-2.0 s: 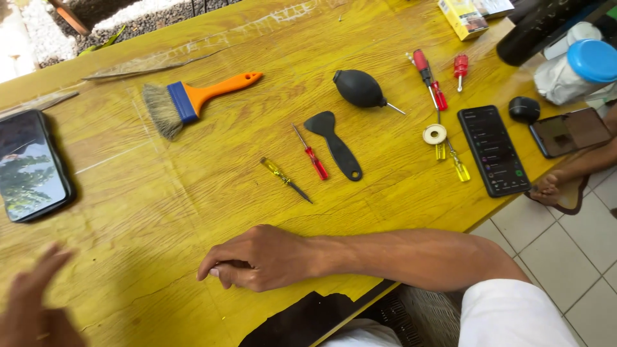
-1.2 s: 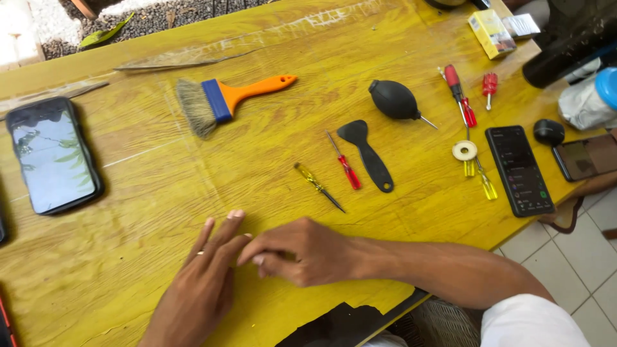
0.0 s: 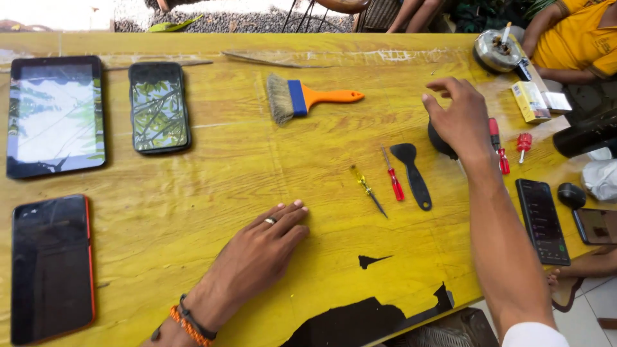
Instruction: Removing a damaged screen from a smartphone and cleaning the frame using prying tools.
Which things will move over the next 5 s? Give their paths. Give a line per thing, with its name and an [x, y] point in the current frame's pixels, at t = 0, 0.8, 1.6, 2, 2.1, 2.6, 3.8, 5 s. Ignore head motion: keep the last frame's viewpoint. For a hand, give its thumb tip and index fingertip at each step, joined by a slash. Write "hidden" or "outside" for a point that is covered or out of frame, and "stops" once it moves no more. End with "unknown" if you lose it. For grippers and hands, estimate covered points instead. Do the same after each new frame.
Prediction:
black smartphone: [159, 107] [159, 107] [159, 107] [159, 107] [159, 107] [168, 105] [320, 214] [317, 214]
black phone case: [160, 108] [160, 108] [160, 108] [160, 108] [160, 108] [168, 106] [322, 213] [320, 213]
left hand: [282, 243]/[304, 230] [287, 245]/[304, 231] [294, 237]/[306, 228] [230, 187]/[234, 169] [211, 158]/[173, 129] [205, 134]/[139, 115] [329, 260]/[288, 204] [329, 250]/[300, 196]
right hand: [423, 96]/[425, 88] [285, 277]/[300, 271] [352, 261]/[346, 247] [314, 261]/[312, 254] [312, 260]/[310, 253] [318, 258]/[314, 251] [365, 189]/[348, 195] [343, 210]/[347, 203]

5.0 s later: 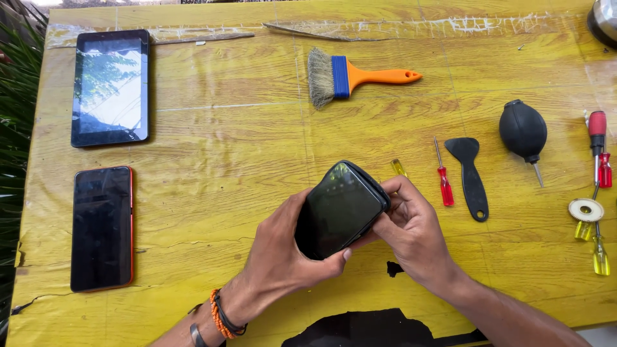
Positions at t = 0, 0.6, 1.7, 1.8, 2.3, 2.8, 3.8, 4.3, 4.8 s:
black smartphone: [337, 211] [339, 215] [352, 237] [355, 242] [341, 224] [319, 215] [311, 248] [296, 227] [324, 226]
black phone case: [340, 210] [342, 213] [351, 228] [351, 227] [347, 223] [328, 215] [222, 98] [199, 102] [199, 102]
left hand: [343, 253]/[319, 190] [337, 259]/[318, 188] [342, 276]/[325, 212] [345, 277]/[326, 215] [336, 263]/[323, 187] [312, 246]/[303, 180] [331, 275]/[308, 209] [321, 253]/[285, 188] [327, 228]/[305, 179]
right hand: [365, 212]/[371, 205] [373, 201]/[361, 167] [379, 196]/[372, 190] [377, 194]/[374, 189] [361, 195]/[359, 178] [352, 202]/[358, 184] [222, 57]/[193, 45] [218, 92]/[213, 82] [341, 208]/[344, 174]

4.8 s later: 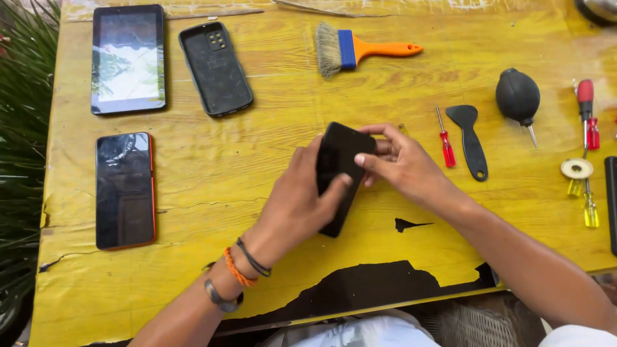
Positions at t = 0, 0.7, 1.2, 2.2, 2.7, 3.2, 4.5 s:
black phone case: [216, 69] [216, 69] [216, 69] [204, 70] [203, 65] stops
left hand: [346, 175]/[322, 133] [324, 164]/[323, 152] [315, 151]/[314, 137] [189, 107]/[208, 95] [231, 113]/[227, 85] [217, 106]/[224, 98] [343, 225]/[336, 137]
right hand: [357, 160]/[358, 131] [364, 159]/[362, 151] [363, 169]/[359, 155] [362, 170]/[363, 159] [361, 170]/[362, 159] [360, 170]/[360, 159] [355, 176]/[359, 157]

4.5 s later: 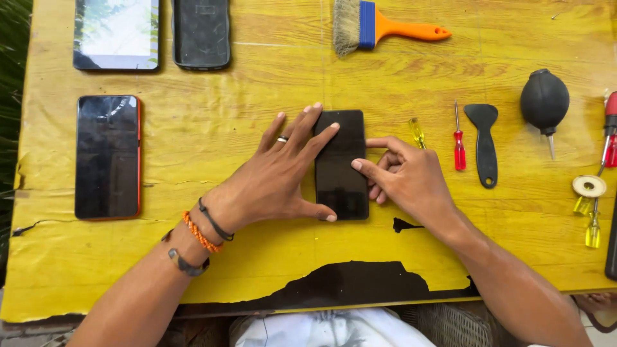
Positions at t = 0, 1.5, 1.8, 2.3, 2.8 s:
black smartphone: [341, 166] [362, 137] [362, 132] [352, 134] [341, 142]
left hand: [334, 219]/[338, 126] [334, 182]/[353, 149] [334, 174]/[349, 146] [330, 163]/[338, 134] [345, 192]/[330, 126]
right hand: [353, 170]/[361, 148] [381, 145]/[377, 126] [369, 156]/[366, 135] [368, 157]/[353, 137] [352, 181]/[346, 155]

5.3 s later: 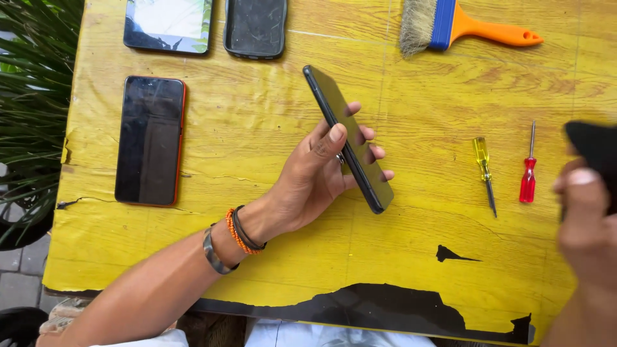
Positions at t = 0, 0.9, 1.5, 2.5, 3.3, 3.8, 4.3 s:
black smartphone: [349, 139] [351, 138] [357, 143] [379, 163] [368, 157] [346, 135] [353, 139]
black plastic scraper: [596, 169] [441, 224] [431, 218] [441, 191] [427, 205] [397, 220] [385, 232]
left hand: [341, 132]/[360, 107] [336, 123]/[362, 115] [338, 123]/[374, 117] [388, 178]/[407, 178] [387, 168]/[398, 169] [356, 135]/[386, 139] [322, 115]/[387, 130]
right hand: [584, 169]/[560, 171] [451, 212]/[424, 198] [438, 205]/[413, 188] [426, 200]/[431, 192] [414, 212]/[411, 199] [394, 227]/[396, 217] [374, 246]/[386, 224]

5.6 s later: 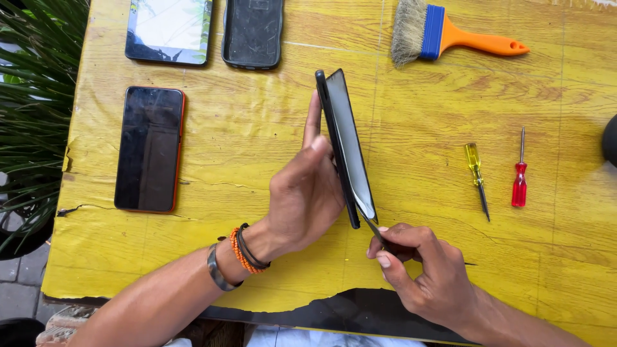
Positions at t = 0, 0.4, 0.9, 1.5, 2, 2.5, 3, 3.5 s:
black smartphone: [345, 147] [342, 151] [360, 172] [363, 177] [368, 186] [364, 185] [378, 215] [367, 191]
black plastic scraper: [382, 239] [413, 231] [420, 234] [416, 239] [418, 237] [412, 227] outside [429, 208]
left hand: [325, 141]/[323, 91] [351, 166]/[336, 139] [384, 200]/[363, 152] [399, 220]/[366, 160] [404, 233]/[366, 179] [404, 231]/[362, 179] [406, 266]/[373, 181] [394, 231]/[381, 164]
right hand: [384, 256]/[386, 237] [412, 241]/[413, 238] [422, 240]/[427, 235] [412, 242]/[421, 239] [417, 240]/[425, 238] [414, 231]/[418, 230] outside/[566, 288] [392, 230]/[398, 204]

